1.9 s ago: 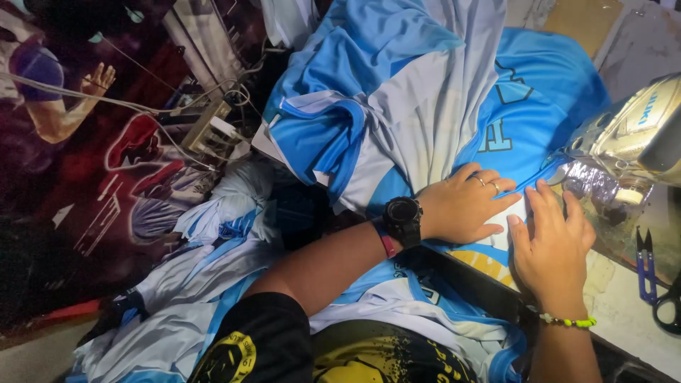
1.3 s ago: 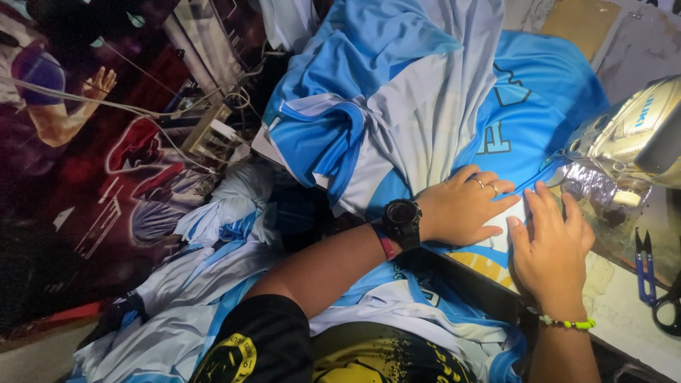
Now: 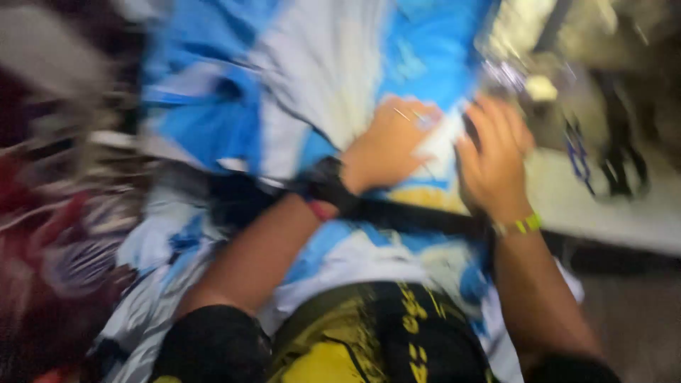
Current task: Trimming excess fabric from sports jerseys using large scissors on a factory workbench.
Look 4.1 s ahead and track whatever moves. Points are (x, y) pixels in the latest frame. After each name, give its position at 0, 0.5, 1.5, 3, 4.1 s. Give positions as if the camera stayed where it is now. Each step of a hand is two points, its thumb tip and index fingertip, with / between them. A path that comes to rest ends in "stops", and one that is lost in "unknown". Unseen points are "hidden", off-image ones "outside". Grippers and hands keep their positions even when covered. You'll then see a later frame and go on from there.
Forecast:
blue and white sports jersey: (319, 74) (320, 79) (334, 75) (321, 73) (319, 70)
left hand: (434, 159)/(438, 127) (445, 177)/(450, 135) (453, 127)/(456, 114) (444, 150)/(454, 131) (447, 145)/(460, 118)
right hand: (461, 135)/(466, 109) (482, 184)/(475, 173) (454, 196)/(455, 196) (490, 110)/(488, 89) (486, 80)/(488, 84)

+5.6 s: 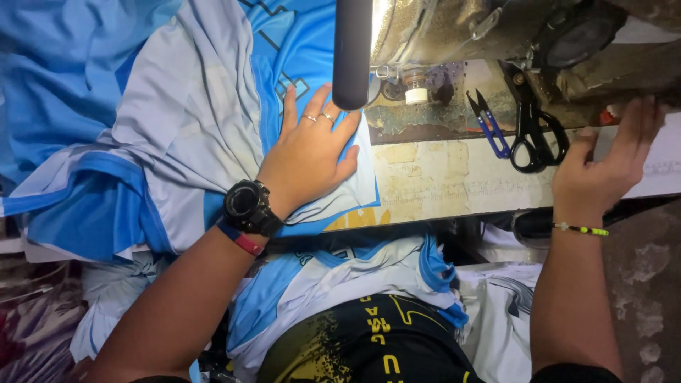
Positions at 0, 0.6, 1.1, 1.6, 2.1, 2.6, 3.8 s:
blue and white sports jersey: (191, 106) (189, 107) (199, 108) (195, 109) (196, 138) (183, 128) (187, 100)
left hand: (353, 148)/(353, 121) (348, 158)/(362, 149) (357, 183)/(351, 173) (337, 183)/(341, 195) (350, 205)/(354, 201) (367, 197)/(365, 190) (360, 130)/(342, 112)
right hand: (600, 127)/(635, 100) (477, 158)/(480, 142) (380, 169)/(364, 160) (381, 165)/(362, 162) (378, 177)/(368, 167) (375, 179)/(366, 178) (360, 192)/(362, 190)

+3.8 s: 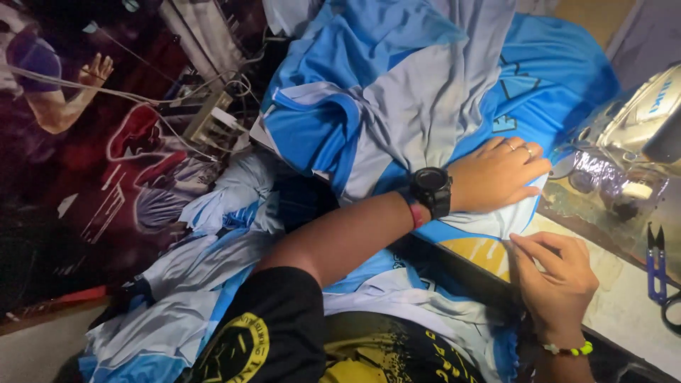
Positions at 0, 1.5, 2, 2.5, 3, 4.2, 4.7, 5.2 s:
blue and white sports jersey: (426, 98) (429, 102) (418, 104) (430, 107) (432, 112) (423, 82) (432, 86) (434, 82)
left hand: (537, 193)/(534, 171) (521, 163)/(516, 166) (520, 169)/(517, 161) (525, 184)/(533, 181) (530, 185)/(534, 183) (550, 132)/(560, 118) (532, 179)/(534, 188) (524, 188)/(535, 192)
right hand: (508, 238)/(514, 238) (503, 246)/(505, 236) (509, 253)/(510, 242) (521, 254)/(516, 242) (520, 252)/(516, 244) (546, 196)/(551, 192) (550, 184)/(551, 185) (539, 192)/(541, 193)

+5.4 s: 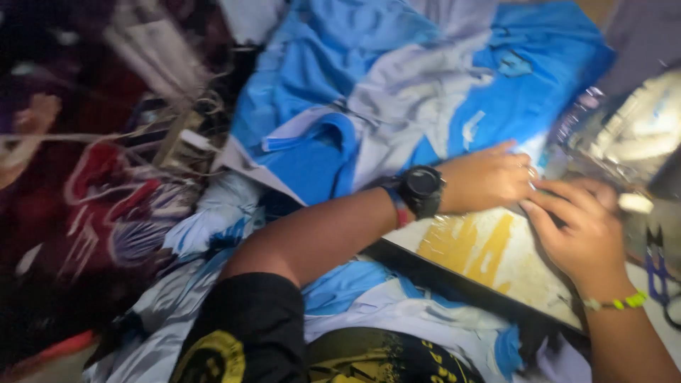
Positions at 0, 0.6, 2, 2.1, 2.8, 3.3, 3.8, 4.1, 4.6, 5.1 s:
blue and white sports jersey: (410, 90) (402, 87) (375, 116) (356, 151) (355, 163) (382, 140) (369, 162) (377, 161) (371, 165) (364, 159)
left hand: (521, 196)/(521, 198) (526, 168)/(529, 166) (383, 69)/(370, 32) (336, 99)/(299, 71) (274, 191)/(289, 196) (442, 63)/(443, 63) (494, 212)/(504, 156) (511, 208)/(491, 201) (552, 219)/(569, 215) (533, 198)/(540, 207)
right hand: (529, 196)/(529, 194) (554, 208)/(567, 190) (639, 367)/(606, 341) (411, 301)/(425, 281) (468, 373)/(470, 369) (357, 271)/(354, 269) (463, 329)/(482, 333) (486, 314)/(480, 304) (502, 286)/(527, 283) (485, 287)/(492, 269)

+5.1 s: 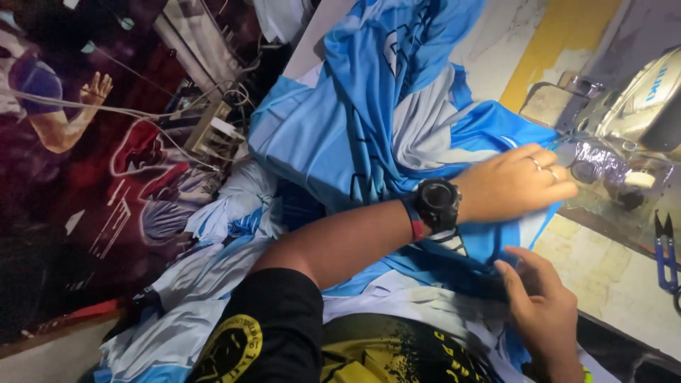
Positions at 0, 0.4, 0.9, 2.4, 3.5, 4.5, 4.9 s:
blue and white sports jersey: (388, 144) (391, 136) (406, 143) (396, 139) (416, 133) (415, 131) (415, 128)
left hand: (551, 183)/(557, 191) (532, 192)/(539, 190) (536, 184)/(553, 180) (529, 176)/(537, 184) (524, 170)/(533, 181) (545, 172)/(546, 156) (531, 172)/(544, 144)
right hand: (501, 269)/(508, 253) (497, 277)/(496, 266) (532, 274)/(511, 259) (517, 268)/(503, 250) (522, 258)/(515, 247) (516, 245)/(513, 229) (521, 241)/(515, 228)

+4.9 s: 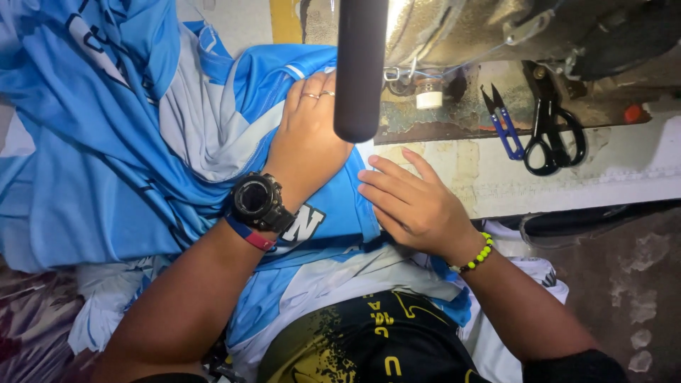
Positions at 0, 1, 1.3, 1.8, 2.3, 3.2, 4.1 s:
blue and white sports jersey: (181, 144) (181, 148) (160, 162) (216, 143) (206, 149) (200, 151) (198, 150)
left hand: (349, 112)/(344, 73) (351, 109)/(350, 65) (359, 100)/(337, 85) (345, 134)/(363, 132) (346, 138)/(360, 137) (350, 138)/(360, 136) (352, 138)/(363, 130)
right hand: (371, 200)/(359, 189) (605, 130)/(654, 106) (529, 180)/(526, 173) (393, 261)/(412, 265) (402, 240)/(402, 233) (359, 221)/(371, 152) (359, 222)/(370, 156)

